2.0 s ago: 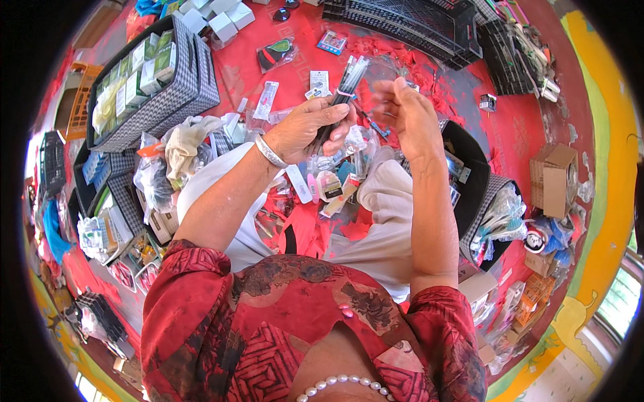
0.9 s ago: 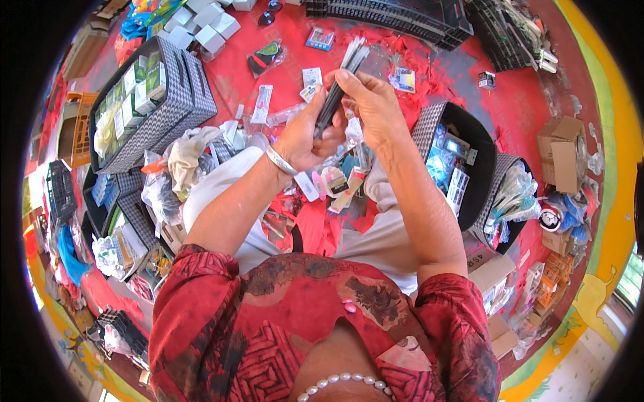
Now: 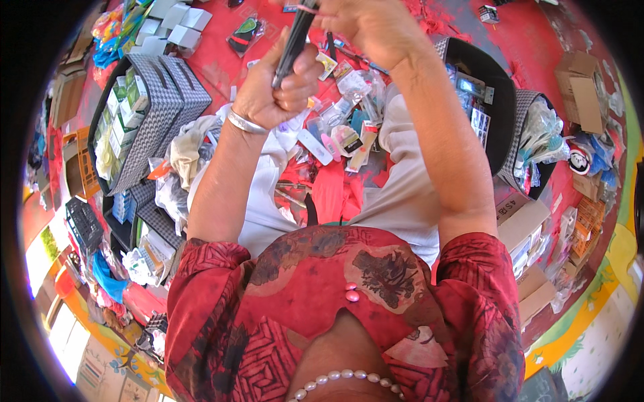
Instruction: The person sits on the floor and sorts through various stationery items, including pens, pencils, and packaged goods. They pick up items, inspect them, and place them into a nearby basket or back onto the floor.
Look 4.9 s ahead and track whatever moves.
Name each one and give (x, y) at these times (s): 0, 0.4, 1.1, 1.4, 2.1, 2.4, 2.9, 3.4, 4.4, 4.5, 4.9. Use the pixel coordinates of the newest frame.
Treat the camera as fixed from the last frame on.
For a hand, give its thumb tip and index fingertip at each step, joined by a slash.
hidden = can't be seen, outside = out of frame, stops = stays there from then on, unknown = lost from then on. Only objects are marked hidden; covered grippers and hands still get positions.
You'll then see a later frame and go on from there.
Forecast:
bundle of black pens: (298, 35) (282, 27) (300, 35) (322, 32) (259, 50) (258, 52) (286, 83) (276, 113) (293, 33) (290, 25) (292, 44)
bundle of purple pens: hidden (283, 121) (283, 121) (283, 121) (283, 121) (283, 121) (283, 121) (281, 103) (277, 49) (268, 45) (287, 61)
left hand: (285, 29)/(296, 69) (262, 38)/(291, 33) (291, 46)/(294, 26) (250, 26)/(286, 34) (222, 22)/(251, 25) (224, 27)/(252, 29) (193, 41)/(204, 45) (171, 79)/(179, 69) (220, 58)/(222, 52) (238, 43)/(248, 36) (277, 38)/(298, 36)
right hand: outside (274, 18)/(279, 17) (283, 37)/(280, 40) (301, 19)/(305, 32) (262, 62)/(270, 71) (259, 72)/(272, 81) (283, 101)/(287, 104) (280, 125)/(286, 125) (292, 54)/(294, 55) (288, 48)/(291, 49) (281, 65)/(294, 64)

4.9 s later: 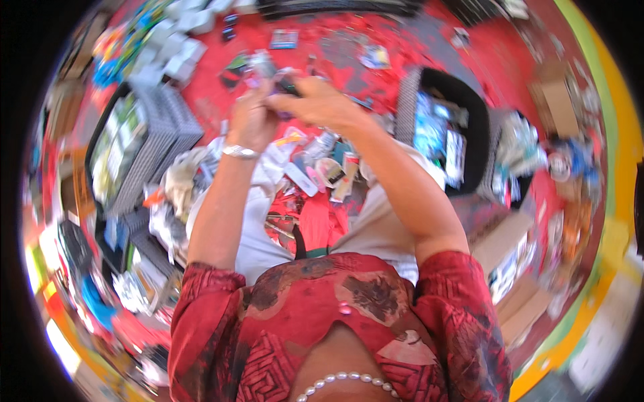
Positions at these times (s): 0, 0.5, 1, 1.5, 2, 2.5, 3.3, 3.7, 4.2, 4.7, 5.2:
bundle of black pens: (280, 82) (280, 78) (284, 87) (285, 93) (258, 91) (356, 22) (444, 196) (443, 182) (440, 206) (445, 216) (420, 300)
bundle of purple pens: (276, 98) (287, 86) (272, 107) (263, 117) (270, 117) (369, 39) (447, 194) (452, 184) (451, 212) (449, 224) (386, 326)
left hand: (267, 76)/(285, 75) (262, 69)/(300, 70) (254, 74)/(282, 65) (279, 84)/(296, 89) (239, 82)/(273, 72) (272, 103)/(268, 115) (285, 175)/(288, 164) unknown
right hand: (271, 102)/(282, 101) (283, 104)/(294, 102) (277, 103)/(279, 110) (268, 114)/(272, 111) (250, 124)/(258, 126) (330, 30)/(326, 33) (439, 185)/(433, 184) (441, 172)/(435, 171) (443, 195)/(439, 192) (441, 209)/(438, 205) (391, 320)/(388, 321)

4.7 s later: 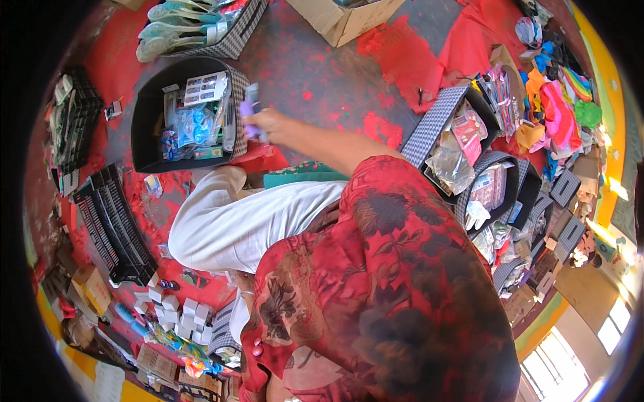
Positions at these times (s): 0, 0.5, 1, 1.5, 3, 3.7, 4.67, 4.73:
bundle of black pens: (255, 106) (392, 102) (473, 116) hidden hidden hidden hidden hidden
bundle of purple pens: (248, 119) (434, 137) (463, 114) hidden hidden hidden hidden hidden
blue plastic tool: hidden hidden hidden hidden (200, 187) (181, 189) (185, 274) (182, 273)
right hand: (242, 119)/(243, 119) (429, 129)/(433, 130) (466, 115)/(466, 120) (444, 103)/(442, 105) (195, 188)/(194, 186) (179, 192)/(181, 193) (179, 272)/(181, 271) (176, 272)/(178, 270)

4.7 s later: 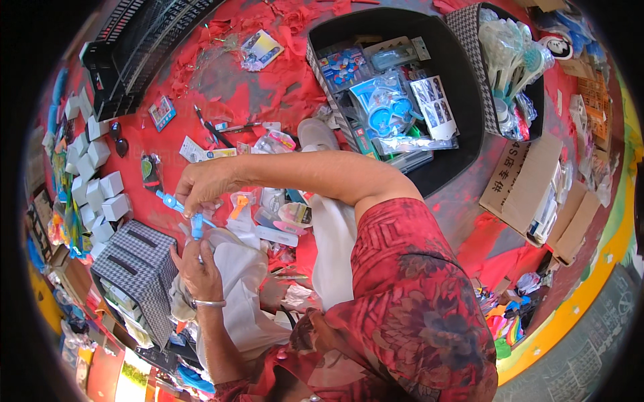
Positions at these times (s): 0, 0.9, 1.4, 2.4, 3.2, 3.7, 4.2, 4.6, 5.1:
blue plastic tool: (183, 211) (393, 57) hidden hidden hidden hidden hidden hidden hidden
narrow black and tan box: (218, 136) (218, 136) (218, 136) (218, 136) (226, 169) stops
silver pen with black grip: (241, 128) (241, 128) (241, 128) (241, 128) (241, 128) (237, 130) (240, 111) (204, 135) (181, 253)
left hand: (205, 243)/(203, 229) (235, 251)/(235, 238) (241, 255)/(238, 239) (251, 277)/(245, 260) (255, 280)/(249, 260) (254, 283)/(247, 260) (256, 278)/(247, 256) (242, 262)/(229, 241) (201, 230)/(213, 224)
right hand: (187, 219)/(191, 217) (396, 55)/(394, 59) (396, 34)/(398, 31) (276, 90)/(281, 85) (247, 195)/(250, 190) (258, 125)/(259, 119) (253, 105)/(248, 104) (224, 125)/(215, 128) (214, 241)/(226, 244)

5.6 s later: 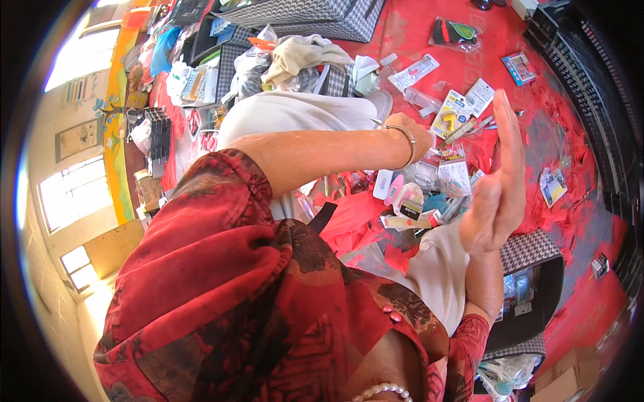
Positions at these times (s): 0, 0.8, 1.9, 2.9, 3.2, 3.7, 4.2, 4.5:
silver pen with black grip: (387, 127) (398, 167) (419, 114) (428, 103) (412, 107) (407, 108) (406, 120) (408, 121)
brown pencil: hidden (502, 156) (500, 143) (470, 127) (443, 140) (426, 128) stops
left hand: (408, 150)/(410, 144) (396, 165)/(394, 162) (447, 130)/(449, 128) (458, 115)/(461, 118) (439, 108)/(442, 120) (431, 123)/(432, 125) (430, 137)/(436, 141) (431, 135)/(435, 144)
right hand: (490, 177)/(503, 107) (505, 154)/(504, 155) (485, 142)/(478, 136) (456, 169)/(454, 163) (493, 169)/(490, 168) (492, 141)/(494, 138) (498, 142)/(499, 139) (509, 130)/(510, 128)

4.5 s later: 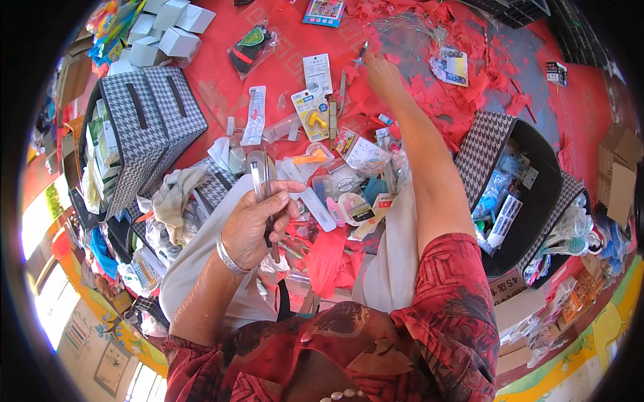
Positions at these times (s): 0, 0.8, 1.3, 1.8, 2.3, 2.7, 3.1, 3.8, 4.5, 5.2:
silver pen with black grip: (261, 201) (260, 197) (288, 193) (269, 191) (269, 193) (264, 196) (266, 196) (263, 194) (263, 198) (279, 198)
brown pencil: (271, 206) (268, 200) (293, 188) (273, 188) (271, 189) (267, 190) (269, 191) (265, 189) (264, 190) (285, 191)
clear pen with black grip: (360, 55) (367, 91) (305, 186) (275, 190) (274, 190) (270, 191) (272, 192) (269, 191) (269, 193) (289, 180)
slim light blue pen: hidden (403, 90) (328, 187) (422, 127) (400, 148) (379, 169) (379, 169) (379, 169) hidden hidden
clear packet with red header: (362, 152) (362, 152) (362, 152) (362, 152) (355, 160) (425, 107) (445, 104) stops
packaged white toothbrush: hidden hidden hidden (391, 163) (391, 163) (391, 163) (396, 172) (399, 102) (367, 127) (367, 127)
packaged blue toothbrush: hidden hidden hidden hidden hidden (370, 166) (370, 166) (370, 166) (377, 152) (372, 107)
left hand: (285, 193)/(299, 189) (280, 183)/(295, 175) (303, 170)/(317, 154) (286, 164)/(297, 162) (287, 168)/(298, 162) (282, 168)/(295, 163) (284, 169)/(296, 165) (279, 169)/(292, 163) (279, 169)/(290, 165) (296, 174)/(305, 136)
right hand: (368, 67)/(368, 63) (373, 87)/(367, 87) (300, 195)/(301, 192) (398, 116)/(394, 117) (361, 151)/(360, 147) (419, 99)/(422, 96) (375, 137)/(384, 131) (414, 88)/(409, 91) (374, 153)/(375, 148) (380, 99)/(377, 101)

